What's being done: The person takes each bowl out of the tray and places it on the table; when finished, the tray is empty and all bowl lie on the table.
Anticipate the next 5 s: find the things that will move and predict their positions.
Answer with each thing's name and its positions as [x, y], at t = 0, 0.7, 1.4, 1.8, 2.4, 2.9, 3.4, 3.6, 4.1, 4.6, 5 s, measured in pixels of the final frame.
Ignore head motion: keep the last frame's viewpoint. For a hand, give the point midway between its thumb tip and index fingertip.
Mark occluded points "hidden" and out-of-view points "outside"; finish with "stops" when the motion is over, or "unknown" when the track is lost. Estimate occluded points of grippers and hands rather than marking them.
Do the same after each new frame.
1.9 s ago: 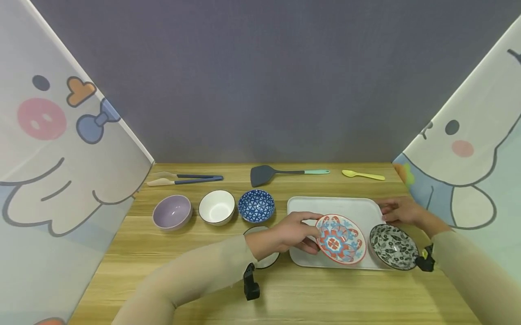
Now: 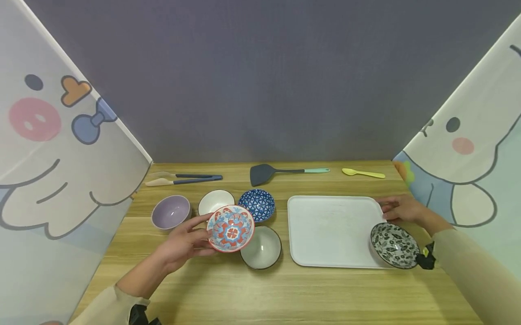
red and blue floral bowl: [230, 228] [212, 244] [214, 251] stops
left hand: [209, 228] [190, 246] [193, 254] [194, 254] [191, 251] [204, 213] [296, 208] [317, 205] [353, 217] [373, 236] [381, 245]

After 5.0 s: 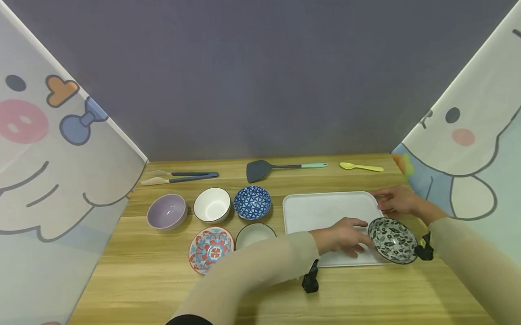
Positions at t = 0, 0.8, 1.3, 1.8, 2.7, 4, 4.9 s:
black and white leaf-patterned bowl: [392, 240] [392, 241] [386, 247] [376, 246] [297, 207] [187, 223] [163, 254]
left hand: [378, 241] [381, 241] [375, 244] [363, 241] [275, 204] [160, 226] [135, 265]

